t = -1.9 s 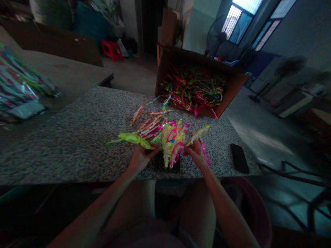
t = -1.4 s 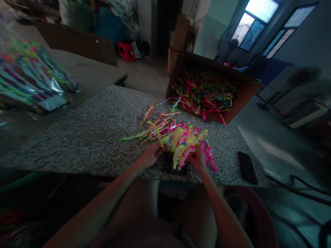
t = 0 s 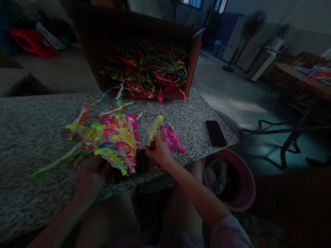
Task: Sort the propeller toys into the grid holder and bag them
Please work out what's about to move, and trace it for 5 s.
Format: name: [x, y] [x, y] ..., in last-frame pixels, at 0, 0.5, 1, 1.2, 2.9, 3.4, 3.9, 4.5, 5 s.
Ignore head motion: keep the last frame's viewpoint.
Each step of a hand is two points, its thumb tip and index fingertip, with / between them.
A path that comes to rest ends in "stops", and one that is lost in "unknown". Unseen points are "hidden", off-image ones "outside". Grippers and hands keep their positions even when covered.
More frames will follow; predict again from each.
yellow propeller toy: [83, 134] [97, 143] [101, 143] [100, 144] [101, 139] [101, 139] hidden hidden hidden
yellow propeller toy: [155, 129] [150, 133] [152, 128] [142, 137] [145, 130] [145, 130] hidden hidden hidden
green propeller toy: hidden hidden [99, 156] [99, 156] hidden [27, 177] [111, 144] [107, 149] [90, 150]
pink propeller toy: [175, 139] [175, 139] [175, 139] [175, 139] [163, 137] [155, 140] stops
left hand: [109, 160]/[109, 159] [114, 162]/[117, 159] [114, 162]/[116, 163] [115, 162]/[117, 162] unknown
right hand: [146, 150]/[148, 142] [143, 154]/[145, 147] [142, 154]/[145, 145] [141, 156]/[143, 148] [150, 156]/[153, 153] [140, 160]/[142, 156] [138, 162]/[141, 157] stops

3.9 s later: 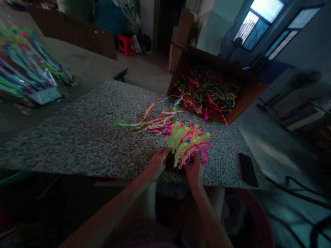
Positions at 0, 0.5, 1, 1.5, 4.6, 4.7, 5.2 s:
green propeller toy: [173, 138] [169, 140] [162, 136] [174, 136] hidden hidden hidden
blue propeller toy: hidden hidden hidden hidden [217, 142] [219, 143] [223, 151]
left hand: [168, 156]/[174, 153] [169, 160]/[174, 157] [168, 155]/[166, 150] [169, 154]/[173, 150] [188, 116]/[188, 116] [199, 118]/[200, 120] [200, 115]/[200, 114]
right hand: [184, 160]/[187, 157] [182, 160]/[186, 155] [183, 160]/[187, 157] [182, 160]/[187, 156] [217, 141]/[219, 138] [221, 143]/[223, 138] [208, 150]/[207, 147]

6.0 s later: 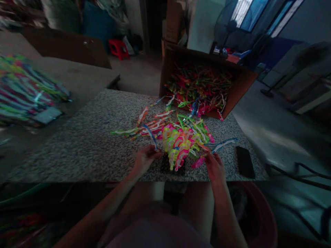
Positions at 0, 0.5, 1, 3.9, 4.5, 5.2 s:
blue propeller toy: [151, 136] [163, 143] [168, 146] hidden hidden hidden
blue propeller toy: [223, 145] [204, 148] [201, 147] hidden hidden hidden
pink propeller toy: [199, 162] hidden hidden hidden [142, 129] [135, 138]
orange propeller toy: [204, 147] hidden hidden [221, 159] [240, 156] [219, 156]
left hand: [161, 154]/[158, 151] [164, 157]/[164, 154] [166, 159]/[166, 157] unknown
right hand: [206, 153]/[210, 154] [186, 157]/[191, 158] [183, 159]/[185, 157] [212, 171]/[212, 172] [216, 164]/[221, 163] [198, 165]/[202, 165]

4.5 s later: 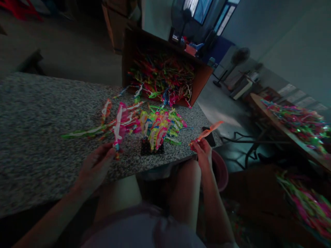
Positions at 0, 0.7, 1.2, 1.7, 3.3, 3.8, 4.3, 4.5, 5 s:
pink propeller toy: [118, 125] [112, 137] [130, 139] [140, 136] hidden hidden hidden hidden hidden
orange propeller toy: [208, 133] [195, 139] [178, 136] [164, 137] hidden hidden hidden hidden hidden
green propeller toy: hidden hidden hidden hidden [178, 164] [97, 141] [111, 132] [124, 135] [134, 135]
yellow propeller toy: hidden hidden hidden hidden hidden [177, 135] [175, 129] [177, 127] [166, 134]
left hand: [118, 150]/[117, 146] [133, 152]/[127, 152] [141, 151]/[137, 152] [145, 147]/[145, 146] [158, 163]/[167, 160] [125, 161]/[122, 160] [130, 146]/[126, 145] [134, 145]/[131, 145] [135, 147]/[135, 146]
right hand: [194, 142]/[197, 141] [180, 147]/[183, 147] [166, 146]/[168, 145] [159, 146]/[161, 144] [165, 133]/[162, 126] [181, 131]/[179, 129] [171, 139]/[173, 142] [170, 140]/[170, 142] [157, 145]/[160, 145]

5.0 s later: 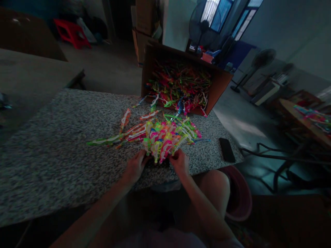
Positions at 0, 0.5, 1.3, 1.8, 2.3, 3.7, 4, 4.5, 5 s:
blue propeller toy: [177, 150] [177, 150] [188, 158] [156, 175] [136, 152] [151, 148] [150, 146] [133, 144] [155, 147]
blue propeller toy: [201, 141] [201, 141] [208, 146] [215, 146] [181, 155] [172, 147] [172, 145] [172, 147] [174, 148]
left hand: [147, 157]/[147, 156] [144, 156]/[139, 150] [189, 148]/[192, 146] [155, 196]/[154, 197] [144, 163]/[143, 160] [151, 161]/[152, 156] [152, 158]/[154, 155] [148, 158]/[148, 159] [150, 161]/[153, 157]
right hand: [169, 157]/[172, 156] [176, 151]/[179, 145] [209, 155]/[208, 155] [197, 153]/[199, 150] [166, 160]/[171, 158] [165, 160]/[167, 159] [165, 159]/[166, 157] [166, 160]/[167, 160] [166, 161]/[167, 160]

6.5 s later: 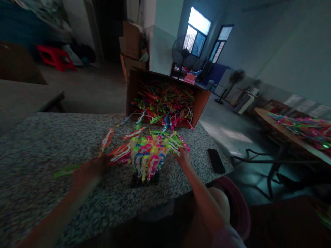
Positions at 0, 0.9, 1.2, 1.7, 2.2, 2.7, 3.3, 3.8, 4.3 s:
green propeller toy: [70, 170] [113, 163] [111, 167] [116, 170] [132, 167] [134, 164] [134, 164] [134, 164] hidden
yellow propeller toy: [174, 147] [189, 159] [186, 163] [171, 162] [167, 163] hidden hidden hidden hidden
orange propeller toy: hidden [96, 172] [96, 172] [96, 172] [96, 172] [103, 164] [52, 189] [113, 174] [132, 169]
pink propeller toy: hidden hidden [122, 158] [122, 158] [122, 158] [122, 158] [109, 169] [178, 163] [177, 161]
left hand: [112, 157]/[107, 159] [119, 185]/[112, 179] [126, 185]/[122, 183] [133, 182]/[131, 180] [134, 181]/[136, 181] [104, 179]/[99, 171] [52, 209]/[60, 207] [129, 189]/[128, 185] [133, 186]/[135, 181]
right hand: [178, 153]/[178, 151] [181, 167]/[186, 162] [177, 178]/[179, 178] [161, 176]/[164, 174] [159, 176]/[161, 176] [164, 179]/[165, 176] [107, 193]/[112, 188] [167, 179]/[170, 178] [166, 175]/[169, 175]

